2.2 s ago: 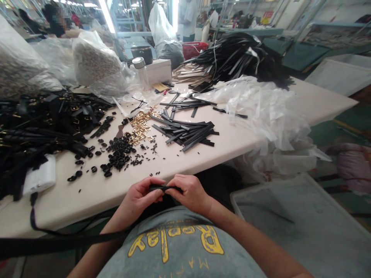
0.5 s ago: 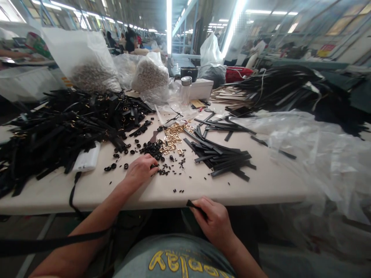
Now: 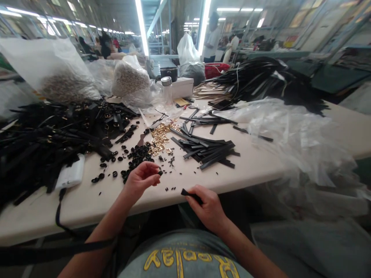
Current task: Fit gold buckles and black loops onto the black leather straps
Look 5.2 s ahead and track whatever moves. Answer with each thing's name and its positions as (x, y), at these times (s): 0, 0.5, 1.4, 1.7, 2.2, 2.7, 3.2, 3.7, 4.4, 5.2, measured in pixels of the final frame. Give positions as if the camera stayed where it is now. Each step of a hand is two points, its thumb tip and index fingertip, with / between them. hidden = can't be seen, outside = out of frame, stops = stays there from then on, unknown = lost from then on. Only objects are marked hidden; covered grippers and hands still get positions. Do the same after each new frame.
black leather strap: (194, 197) (180, 191) (182, 195) (182, 197) (185, 184) (190, 186) (194, 184) (196, 202) (193, 193) (195, 194)
gold buckle: hidden hidden hidden hidden hidden (169, 150) (167, 156) (178, 169) (182, 180) (189, 191)
small black loop: (160, 173) (169, 187) (176, 192) hidden hidden hidden hidden hidden hidden hidden
left hand: (159, 175)/(158, 170) (169, 185)/(169, 183) (177, 195)/(173, 192) (180, 198)/(178, 194) (169, 165)/(168, 165) (170, 152)/(169, 151) (169, 157)/(165, 157) (176, 170)/(175, 164) (183, 177)/(182, 174) (190, 190)/(186, 184)
right hand: (188, 196)/(186, 198) (179, 191)/(179, 195) (180, 197)/(179, 193) (177, 198)/(178, 179) (188, 189)/(186, 192) (191, 189)/(191, 195) (194, 188)/(194, 193) (192, 189)/(186, 196) (194, 196)/(189, 196) (190, 198)/(186, 199)

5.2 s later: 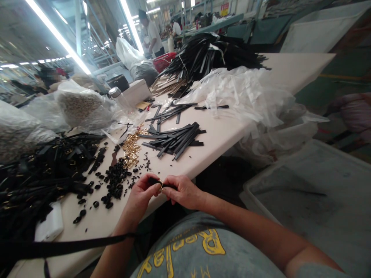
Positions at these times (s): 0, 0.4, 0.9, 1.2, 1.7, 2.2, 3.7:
black leather strap: (167, 186) (169, 184) (161, 185) (161, 184) (164, 183) (160, 194) (148, 163)
left hand: (160, 185)/(158, 181) (163, 187)/(161, 185) (160, 186)/(159, 184) (159, 187)/(160, 184) (148, 183)/(155, 184) (158, 194)/(157, 191) (134, 171)/(136, 167)
right hand: (162, 192)/(160, 194) (164, 189)/(166, 194) (166, 188)/(165, 193) (164, 189)/(164, 192) (165, 185)/(171, 191) (162, 190)/(170, 197) (151, 181)/(155, 184)

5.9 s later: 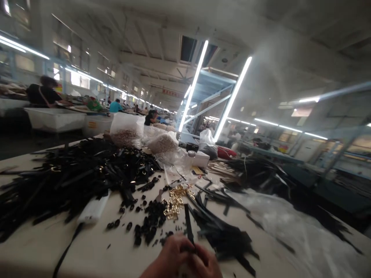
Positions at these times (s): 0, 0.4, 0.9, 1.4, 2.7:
black leather strap: (189, 228) (188, 230) (187, 236) (181, 236) (177, 231)
small black loop: (190, 247) (191, 245) (193, 246) (191, 247) (185, 240)
left hand: (187, 255)/(193, 251) (190, 251)/(189, 247) (192, 249)/(188, 251) (191, 251)/(190, 243) (182, 228)/(183, 231)

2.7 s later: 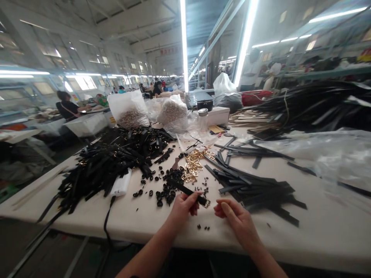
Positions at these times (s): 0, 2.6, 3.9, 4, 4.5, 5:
black leather strap: hidden (215, 197) (223, 202) (229, 202) (221, 217) (222, 212)
left hand: (196, 191)/(199, 193) (212, 193)/(213, 197) (200, 182)/(197, 178) (202, 183)/(198, 179) (211, 196)/(211, 194) (213, 199)/(209, 196)
right hand: (221, 203)/(216, 203) (214, 202)/(215, 200) (230, 211)/(228, 196) (233, 209)/(229, 195) (221, 217)/(220, 230) (218, 214)/(219, 210)

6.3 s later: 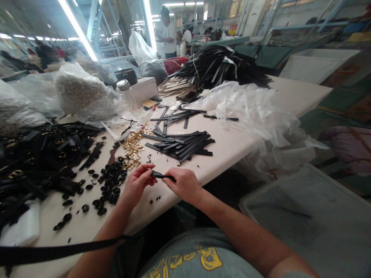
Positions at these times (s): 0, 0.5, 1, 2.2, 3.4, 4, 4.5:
black leather strap: (165, 176) (167, 178) (160, 187) (157, 196) (172, 184) (158, 179) (164, 172)
small black loop: hidden hidden hidden (84, 209) (158, 184) (156, 178) hidden
left hand: (153, 172)/(154, 168) (156, 175)/(159, 177) (147, 184)/(148, 193) (83, 212)/(86, 210) (156, 183)/(160, 179) (159, 182)/(159, 179) (139, 172)/(140, 170)
right hand: (163, 179)/(165, 180) (164, 178)/(166, 180) (157, 189)/(157, 186) (155, 197)/(158, 199) (162, 185)/(166, 186) (156, 181)/(156, 170) (166, 177)/(167, 182)

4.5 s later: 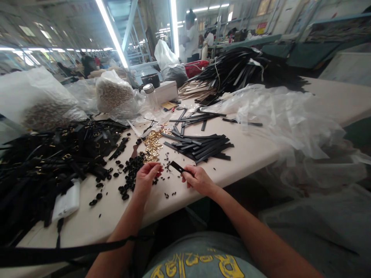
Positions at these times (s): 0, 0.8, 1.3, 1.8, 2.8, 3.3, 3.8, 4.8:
black leather strap: (182, 171) (183, 170) (185, 170) (185, 170) (186, 187) (183, 181) (183, 178) (184, 182)
gold buckle: hidden hidden hidden (158, 164) (174, 165) (179, 169) (179, 175) (180, 181)
left hand: (160, 167)/(160, 166) (148, 159)/(146, 151) (168, 167)/(170, 163) (162, 166)/(162, 165) (171, 169)/(170, 163) (170, 170)/(169, 167) (177, 179)/(175, 173) (179, 183)/(177, 179)
right hand: (184, 175)/(184, 180) (185, 174)/(185, 180) (185, 174)/(186, 179) (185, 174)/(187, 180) (181, 178)/(181, 188) (180, 178)/(178, 181) (182, 179)/(180, 183) (183, 186)/(179, 186)

